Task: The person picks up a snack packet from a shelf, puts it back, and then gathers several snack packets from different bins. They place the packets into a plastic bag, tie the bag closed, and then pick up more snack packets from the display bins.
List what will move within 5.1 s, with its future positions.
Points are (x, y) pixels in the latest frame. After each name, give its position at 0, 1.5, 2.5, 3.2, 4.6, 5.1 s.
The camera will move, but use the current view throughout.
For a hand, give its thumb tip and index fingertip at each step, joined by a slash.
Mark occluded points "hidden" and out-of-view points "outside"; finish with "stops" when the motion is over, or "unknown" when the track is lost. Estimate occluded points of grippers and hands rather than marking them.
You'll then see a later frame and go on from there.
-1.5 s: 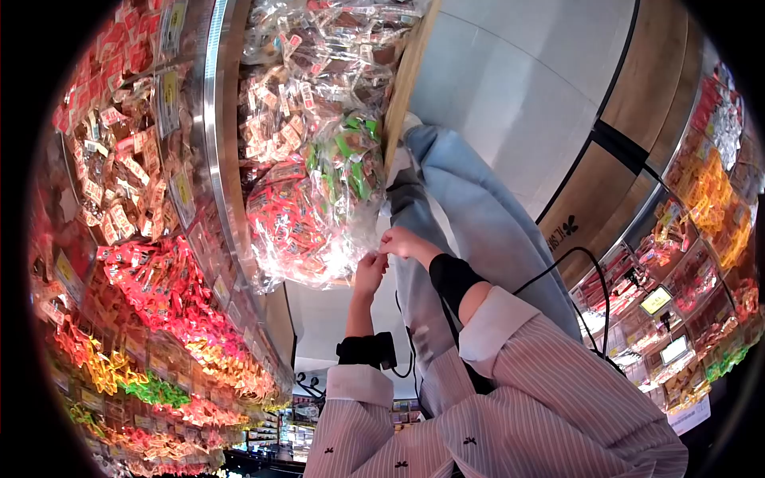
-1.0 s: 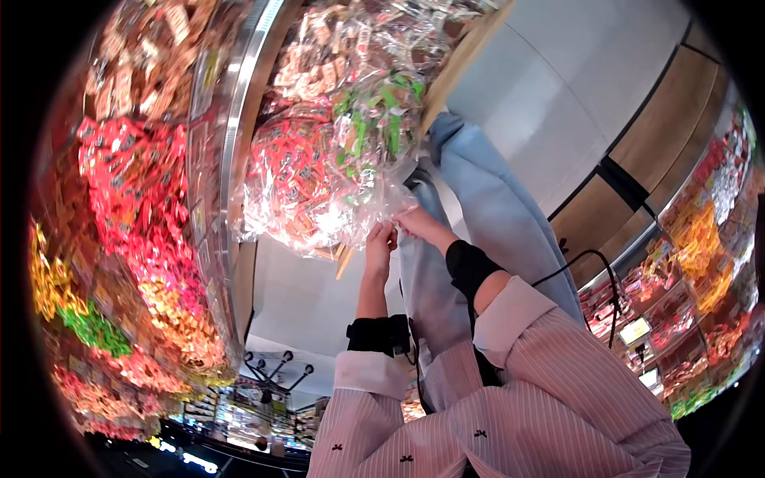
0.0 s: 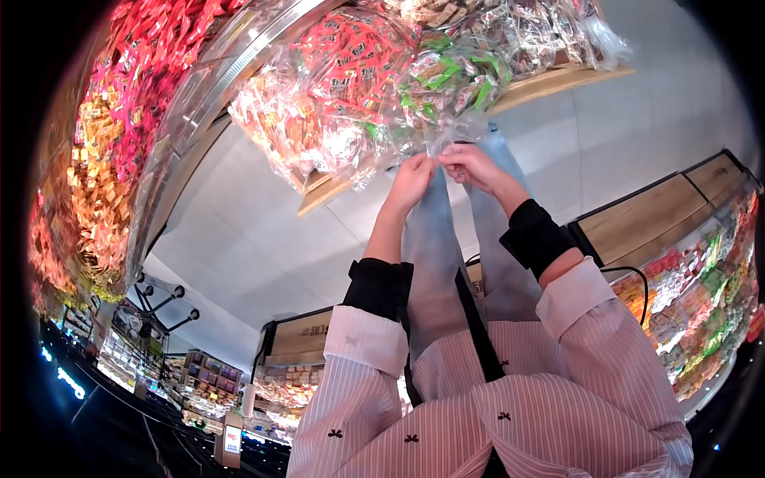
clear plastic bag of green snack packets: (449, 91) (458, 88) (473, 78) (464, 81) (462, 87) (468, 85)
left hand: (437, 154)/(432, 170) (438, 174)/(433, 182) (426, 147)/(417, 156) (435, 168)/(430, 180) (445, 162)/(433, 163) (454, 152)/(459, 149)
right hand: (440, 154)/(449, 160) (437, 162)/(440, 163) (446, 159)/(435, 141) (449, 173)/(446, 175) (471, 173)/(458, 158) (467, 171)/(463, 174)

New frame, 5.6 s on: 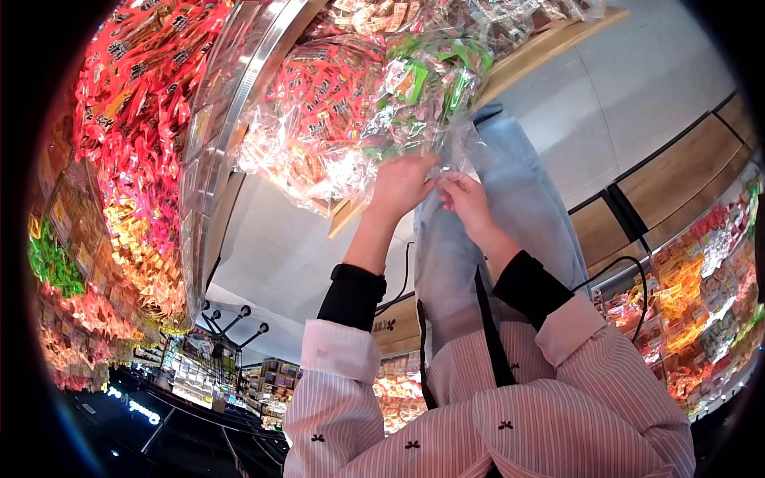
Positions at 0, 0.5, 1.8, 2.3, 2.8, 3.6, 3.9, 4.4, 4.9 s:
left hand: (435, 173)/(430, 165) (445, 161)/(434, 160) (448, 155)/(439, 158) (448, 164)/(441, 162) (461, 155)/(458, 141) (432, 177)/(415, 189) (446, 186)/(434, 197) (444, 159)/(433, 159) (457, 162)/(450, 166)
right hand: (444, 177)/(438, 175) (436, 168)/(436, 163) (451, 155)/(456, 157) (444, 154)/(449, 149) (460, 146)/(457, 148) (430, 169)/(429, 186) (442, 194)/(447, 199) (469, 161)/(476, 174) (468, 166)/(468, 177)

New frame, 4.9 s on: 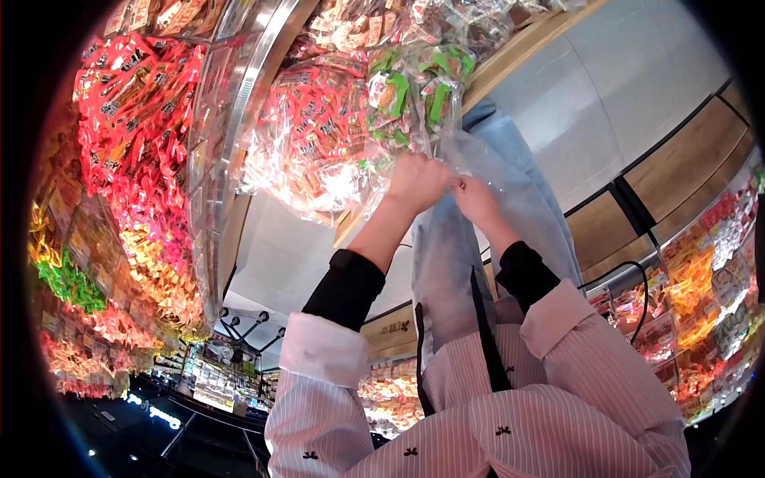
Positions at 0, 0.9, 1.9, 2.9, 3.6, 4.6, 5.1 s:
clear plastic bag of green snack packets: (417, 100) (416, 100) (409, 107) (399, 119) (395, 124) (382, 123) (389, 110)
left hand: (436, 175)/(430, 179) (437, 179)/(406, 189) (420, 198)/(412, 207) (442, 184)/(454, 198) (446, 192)/(455, 214) (435, 205)/(430, 200) (427, 191)/(427, 158)
right hand: (453, 175)/(455, 185) (437, 171)/(440, 189) (438, 167)/(451, 168) (444, 191)/(460, 194) (443, 196)/(462, 215) (431, 177)/(455, 185) (453, 168)/(462, 165)

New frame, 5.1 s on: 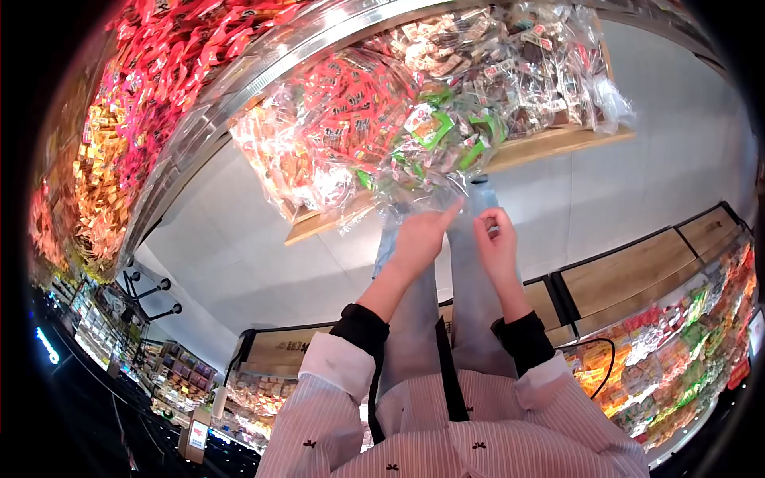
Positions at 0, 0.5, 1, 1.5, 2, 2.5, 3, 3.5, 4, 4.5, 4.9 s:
clear plastic bag of green snack packets: (445, 143) (460, 136) (459, 135) (451, 140) (446, 143) stops
left hand: (440, 229)/(455, 201) (436, 171)/(431, 154) (444, 184)/(431, 188) (438, 183)/(421, 196) (429, 209)/(413, 221) (422, 220)/(410, 230) (417, 196)/(410, 201) (437, 213)/(425, 215) (449, 228)/(448, 225) (446, 220)/(446, 224) (443, 230)/(440, 235)
right hand: (475, 219)/(482, 219) (449, 210)/(454, 203) (435, 189)/(439, 189) (425, 198)/(431, 200) (410, 214)/(411, 209) (409, 216)/(411, 216) (430, 209)/(433, 209) (435, 216)/(436, 206) (482, 201)/(480, 209) (458, 221)/(439, 232) (446, 222)/(441, 225)

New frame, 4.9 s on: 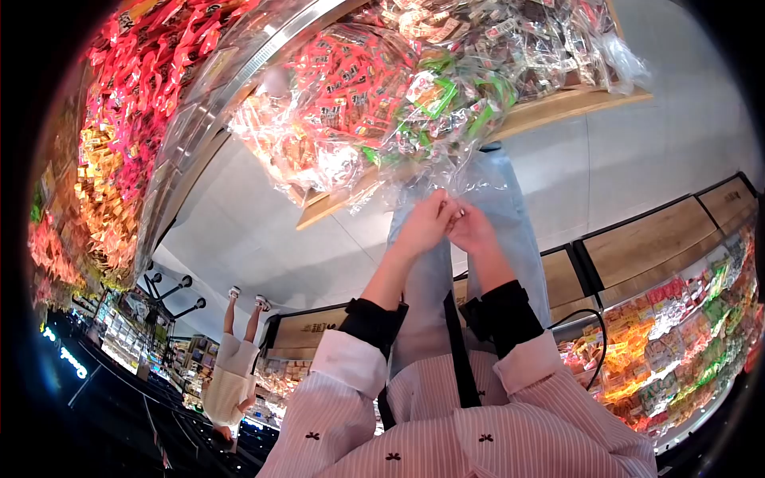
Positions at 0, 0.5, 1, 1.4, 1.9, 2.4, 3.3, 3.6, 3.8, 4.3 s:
clear plastic bag of green snack packets: (452, 112) (452, 116) (455, 109) (452, 110) (466, 105) stops
left hand: (454, 203)/(452, 208) (451, 205)/(448, 218) (448, 200)/(444, 222) (468, 199)/(463, 223) (453, 157)/(443, 180) (449, 148)/(453, 121) (431, 136)/(431, 123) (460, 185)/(464, 178) (468, 179)/(468, 175) (465, 154)/(459, 150)
right hand: (459, 194)/(453, 198) (443, 206)/(440, 206) (440, 198)/(439, 199) (454, 183)/(455, 182) (455, 190)/(467, 180) (457, 156)/(461, 160) (459, 200)/(460, 209) (454, 205)/(460, 215) (460, 197)/(464, 205) (470, 197)/(474, 211)

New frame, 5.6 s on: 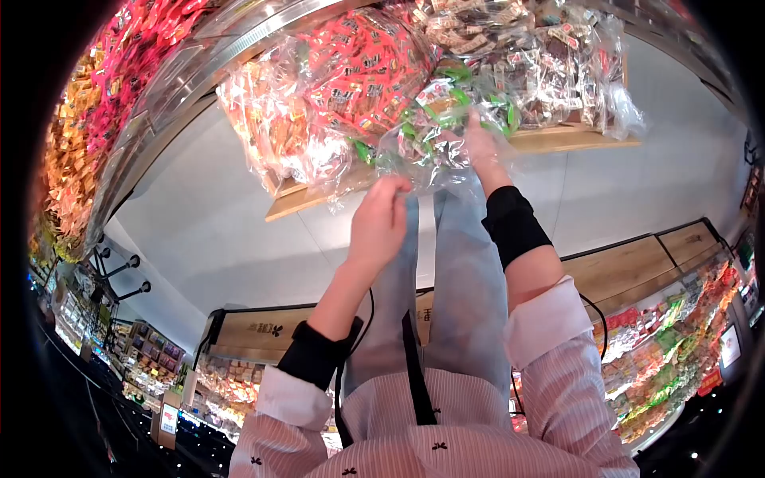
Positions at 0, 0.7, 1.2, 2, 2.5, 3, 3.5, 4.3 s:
green snack packet: hidden (473, 140) (488, 272) outside hidden hidden hidden hidden
left hand: (401, 197)/(405, 187) (334, 233)/(339, 225) (284, 398)/(292, 400) unknown
right hand: (440, 129)/(475, 103) (480, 156)/(492, 129) (500, 279)/(504, 244) unknown

